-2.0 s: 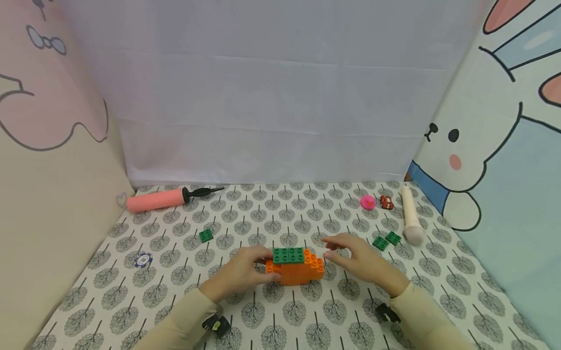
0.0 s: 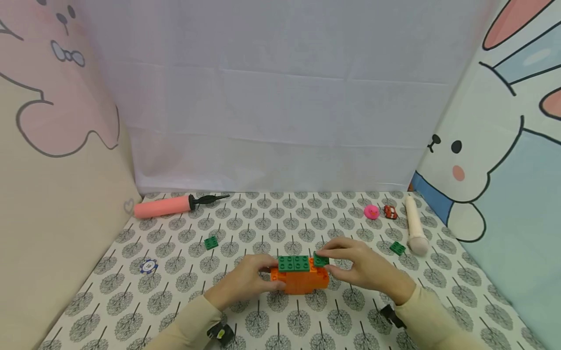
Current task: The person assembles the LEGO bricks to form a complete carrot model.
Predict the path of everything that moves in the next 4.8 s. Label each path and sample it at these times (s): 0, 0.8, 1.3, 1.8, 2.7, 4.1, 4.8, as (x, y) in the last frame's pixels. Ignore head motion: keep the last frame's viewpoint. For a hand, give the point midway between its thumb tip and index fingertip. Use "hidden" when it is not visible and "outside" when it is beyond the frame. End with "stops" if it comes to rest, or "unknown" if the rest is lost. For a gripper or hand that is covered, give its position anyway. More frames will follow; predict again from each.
small green LEGO brick: (398, 249) (398, 249) (398, 249) (398, 249) (397, 247) (366, 243) (327, 257)
right hand: (321, 262) (316, 265) (316, 266) (315, 266) (387, 245) (365, 245) (327, 264)

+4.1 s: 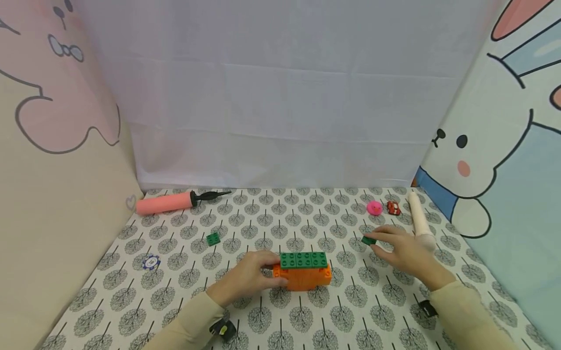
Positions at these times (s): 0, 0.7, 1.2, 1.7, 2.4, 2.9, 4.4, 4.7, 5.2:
small green LEGO brick: (369, 240) (329, 254) stops
small green LEGO brick: (213, 239) (213, 239) (213, 239) (213, 239) (213, 239) (213, 239) (238, 235) (262, 248) (279, 258)
left hand: (287, 276) (287, 275) (287, 275) (288, 274) (287, 275) (267, 262) (238, 237) (261, 249) (278, 263)
right hand: (367, 242) (330, 261) (328, 261) (328, 262) (324, 258) (320, 260) stops

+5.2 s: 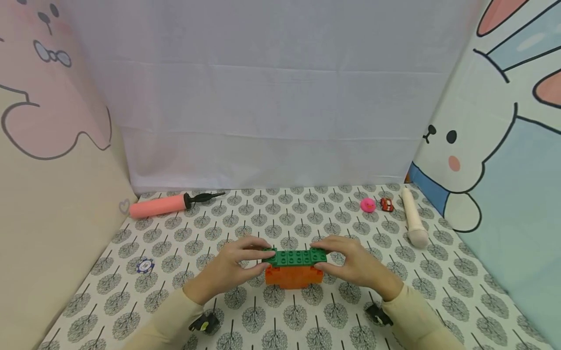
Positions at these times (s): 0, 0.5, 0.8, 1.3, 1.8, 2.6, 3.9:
small green LEGO brick: (307, 258) (307, 258) (307, 258) (307, 257) (307, 257) (307, 257) (306, 243)
small green LEGO brick: (318, 256) (318, 256) (318, 256) (318, 255) (318, 255) (318, 254) (312, 238)
small green LEGO brick: (270, 257) (272, 256) (272, 256) (272, 256) (272, 256) (272, 256) (273, 242)

